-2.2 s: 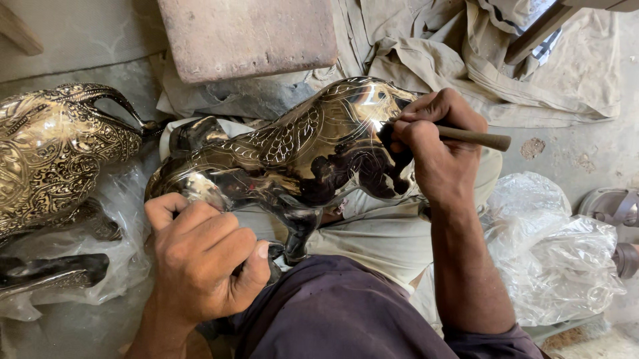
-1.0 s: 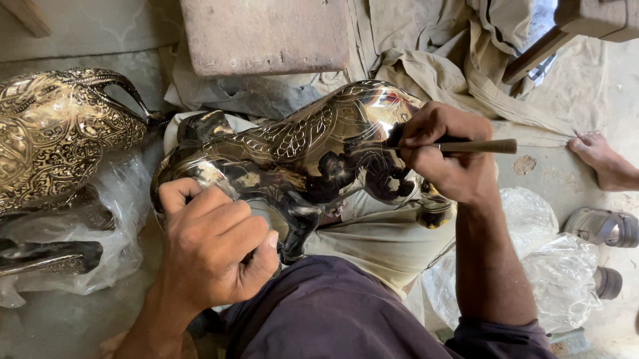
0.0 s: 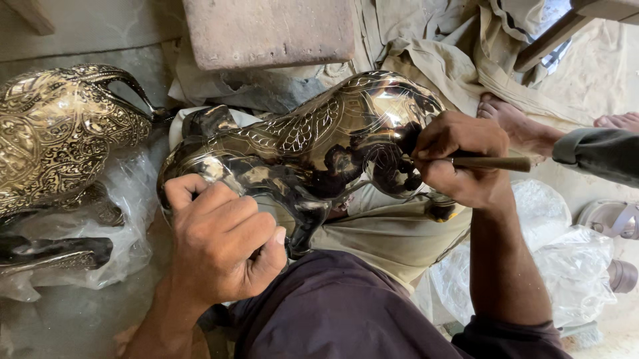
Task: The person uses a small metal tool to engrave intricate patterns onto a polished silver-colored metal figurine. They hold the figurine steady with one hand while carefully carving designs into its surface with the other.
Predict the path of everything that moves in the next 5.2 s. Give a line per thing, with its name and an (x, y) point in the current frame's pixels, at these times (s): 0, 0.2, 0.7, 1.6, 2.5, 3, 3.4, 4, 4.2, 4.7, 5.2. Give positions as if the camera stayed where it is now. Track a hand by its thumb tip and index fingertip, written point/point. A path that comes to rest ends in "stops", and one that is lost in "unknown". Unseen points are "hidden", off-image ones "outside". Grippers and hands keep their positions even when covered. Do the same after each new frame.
engraving tool with wooden handle: (467, 162) (473, 164) (465, 178) (457, 199) (442, 217) (473, 94) (467, 93) (471, 92) (475, 93) (477, 90) (467, 102)
left hand: (285, 230)/(260, 240) (285, 230)/(258, 242) (285, 229)/(258, 240) (286, 224)/(256, 238) (286, 225)/(257, 237) (278, 223)/(247, 238) (275, 220)/(246, 235) (274, 216)/(244, 238) (275, 215)/(247, 236) (277, 217)/(247, 238) (280, 218)/(250, 240)
right hand: (425, 158)/(433, 157) (427, 158)/(437, 159) (427, 167)/(437, 167) (423, 177)/(435, 181) (409, 190)/(419, 193) (431, 99)/(434, 102) (424, 93)/(432, 96) (424, 99)/(438, 103) (428, 107)/(443, 108) (432, 104)/(440, 105) (427, 90)/(438, 95)

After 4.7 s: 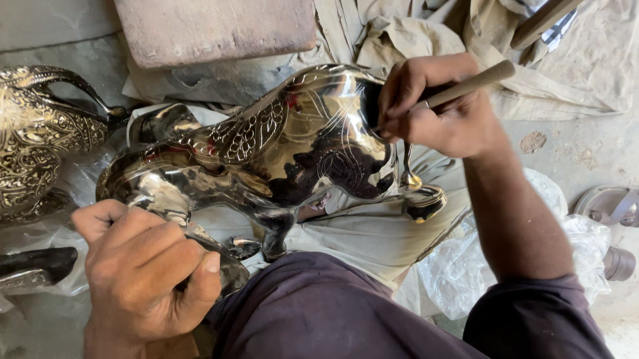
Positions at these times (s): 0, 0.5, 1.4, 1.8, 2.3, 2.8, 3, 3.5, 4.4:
engraving tool with wooden handle: (446, 95) (438, 105) (441, 90) (447, 88) (455, 89) (463, 119) (464, 121) (453, 109) (438, 96)
left hand: (220, 249)/(189, 273) (224, 250)/(194, 273) (224, 249)/(201, 273) (229, 247)/(209, 272) (231, 247)/(211, 269) (231, 252)/(209, 261) (233, 252)/(209, 264) (230, 250)/(207, 267) (231, 248)/(205, 272)
right hand: (395, 111)/(406, 111) (393, 93)/(406, 98) (395, 120)/(410, 108) (410, 123)/(422, 112) (419, 127)/(431, 114) (420, 132)/(432, 130) (421, 136)/(432, 133) (408, 127)/(412, 119) (392, 116)/(407, 111)

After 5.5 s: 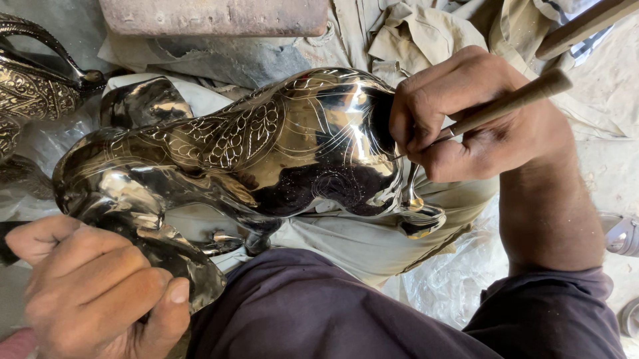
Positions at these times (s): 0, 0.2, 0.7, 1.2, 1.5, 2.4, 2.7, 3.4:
engraving tool with wooden handle: (477, 119) (485, 119) (481, 172) (480, 177) (479, 181) (470, 201) (465, 210) (441, 238)
left hand: (193, 277)/(167, 289) (193, 276)/(167, 286) (194, 266)/(163, 281) (191, 269)/(160, 289) (191, 268)/(159, 287) (194, 267)/(162, 290) (197, 266)/(161, 289) (205, 267)/(168, 291)
right hand: (420, 154)/(450, 143) (427, 153)/(442, 145) (434, 160)/(446, 163) (433, 166)/(442, 172) (431, 169)/(441, 178) (420, 182)/(437, 190) (418, 184)/(434, 197) (403, 202)/(426, 210)

